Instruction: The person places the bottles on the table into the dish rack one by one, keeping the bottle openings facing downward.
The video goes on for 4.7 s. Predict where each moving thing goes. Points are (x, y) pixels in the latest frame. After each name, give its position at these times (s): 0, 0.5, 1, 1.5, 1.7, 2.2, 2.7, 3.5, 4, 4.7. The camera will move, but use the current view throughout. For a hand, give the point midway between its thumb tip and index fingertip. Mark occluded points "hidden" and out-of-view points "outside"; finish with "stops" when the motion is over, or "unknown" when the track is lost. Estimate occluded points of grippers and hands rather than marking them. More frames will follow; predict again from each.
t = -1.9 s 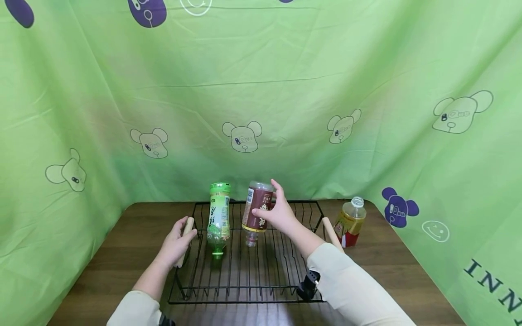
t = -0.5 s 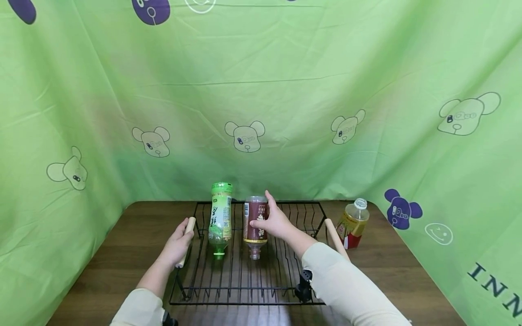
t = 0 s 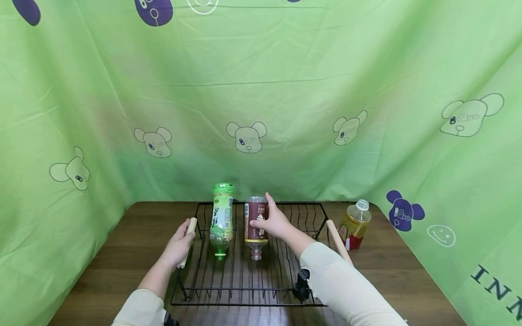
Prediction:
right hand: (273, 206) (275, 205) (291, 197) (320, 191) (334, 192) (361, 198) (381, 209) (377, 219) (375, 219) (379, 216)

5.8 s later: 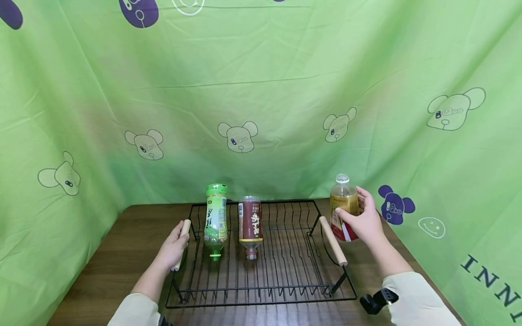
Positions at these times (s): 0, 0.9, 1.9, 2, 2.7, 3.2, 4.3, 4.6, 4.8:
red and gold labeled plastic bottle: (344, 210) (324, 198) (289, 219) (286, 223) (276, 234) (267, 243) (265, 246) (260, 240) (257, 233)
right hand: (363, 197) (339, 185) (298, 208) (294, 212) (283, 226) (274, 238) (270, 242) (274, 231) (281, 222)

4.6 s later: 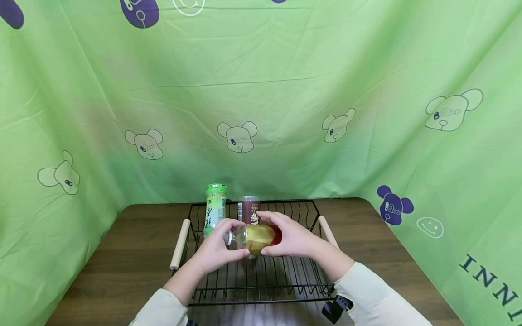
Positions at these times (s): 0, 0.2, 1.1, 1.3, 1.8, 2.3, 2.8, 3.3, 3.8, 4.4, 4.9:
red and gold labeled plastic bottle: (259, 239) (256, 233) (244, 215) (244, 213) (250, 213) (256, 219) (258, 220) (259, 221) (270, 213) (282, 209) (283, 212)
left hand: (261, 239) (255, 235) (238, 224) (237, 223) (244, 226) (258, 237) (262, 239) (263, 239) (245, 228) (200, 223) unknown
right hand: (273, 230) (280, 221) (289, 219) (289, 218) (289, 214) (288, 208) (286, 208) (287, 208) (298, 198) (305, 191) (305, 194)

